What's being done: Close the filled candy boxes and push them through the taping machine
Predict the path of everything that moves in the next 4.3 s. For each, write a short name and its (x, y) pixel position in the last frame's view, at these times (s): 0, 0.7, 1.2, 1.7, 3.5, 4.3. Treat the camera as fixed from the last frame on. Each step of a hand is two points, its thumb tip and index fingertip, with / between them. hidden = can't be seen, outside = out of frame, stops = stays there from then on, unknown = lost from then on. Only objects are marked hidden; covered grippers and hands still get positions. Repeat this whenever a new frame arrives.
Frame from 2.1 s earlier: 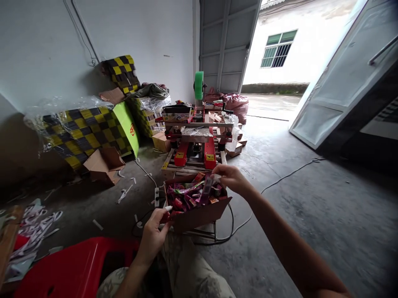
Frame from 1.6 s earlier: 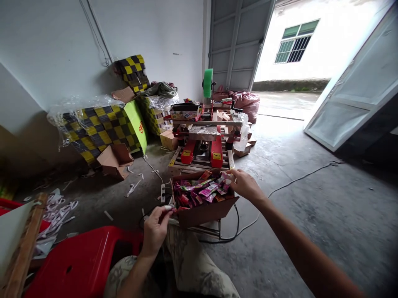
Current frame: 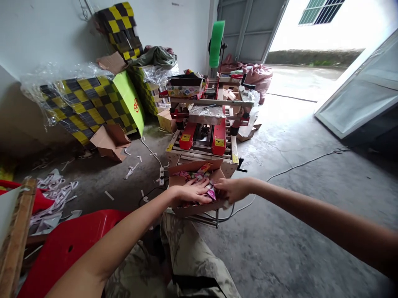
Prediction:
cardboard candy box: (198, 189) (200, 189) (202, 190) (204, 188) (195, 143) hidden
left hand: (207, 201)/(212, 189) (205, 183)/(195, 169) (184, 161)/(189, 158) (205, 179)/(206, 168) outside unknown
right hand: (228, 209)/(215, 190) (206, 176)/(206, 165) (202, 180)/(199, 168) (213, 180)/(217, 160) (171, 222)/(161, 213) (136, 275)/(129, 271)

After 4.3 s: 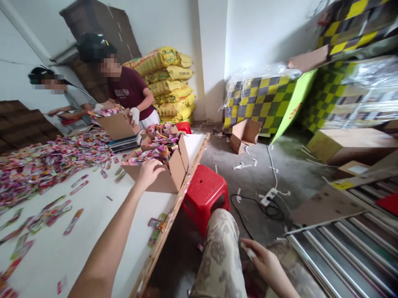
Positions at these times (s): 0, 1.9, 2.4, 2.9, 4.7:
cardboard candy box: (159, 167) hidden hidden outside outside
small bunch of candy packets: (159, 228) (159, 228) (156, 223) (262, 192) hidden
left hand: (163, 168)/(160, 167) (230, 244)/(237, 225) (153, 226)/(152, 227) (279, 204)/(270, 193) outside

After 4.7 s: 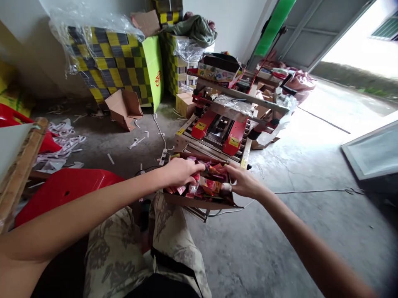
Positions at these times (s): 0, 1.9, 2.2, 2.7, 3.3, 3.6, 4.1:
cardboard candy box: (200, 184) hidden (196, 184) (196, 183) (198, 180) (197, 182) (191, 185)

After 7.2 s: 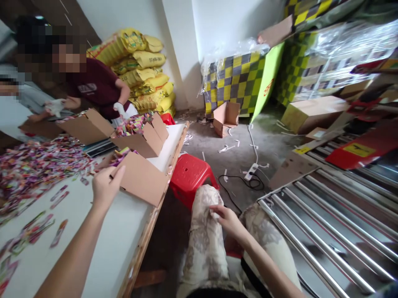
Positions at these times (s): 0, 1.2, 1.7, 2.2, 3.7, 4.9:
cardboard candy box: (136, 176) (340, 225) (348, 229) (385, 238) (343, 238) (354, 230)
left hand: (122, 169)/(117, 179) outside (380, 249)/outside (324, 220)/(327, 189) (359, 268)/(377, 265) (387, 247)/outside

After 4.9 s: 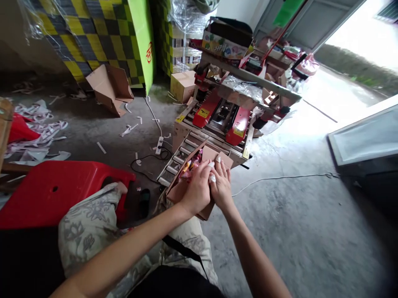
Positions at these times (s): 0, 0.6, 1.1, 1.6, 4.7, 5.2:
cardboard candy box: (199, 182) (201, 183) (203, 181) (204, 171) hidden hidden
left hand: (211, 184)/(218, 168) (201, 167)/(203, 156) (202, 172)/(203, 159) (189, 161)/(189, 152) unknown
right hand: (209, 178)/(208, 165) (210, 176)/(212, 159) (209, 179)/(213, 159) (196, 194)/(198, 173) unknown

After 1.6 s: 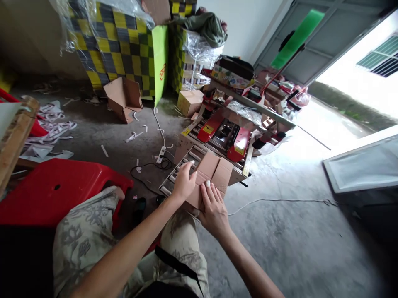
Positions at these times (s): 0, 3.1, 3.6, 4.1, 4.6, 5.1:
cardboard candy box: hidden hidden (207, 184) (226, 199) (218, 194) (208, 196)

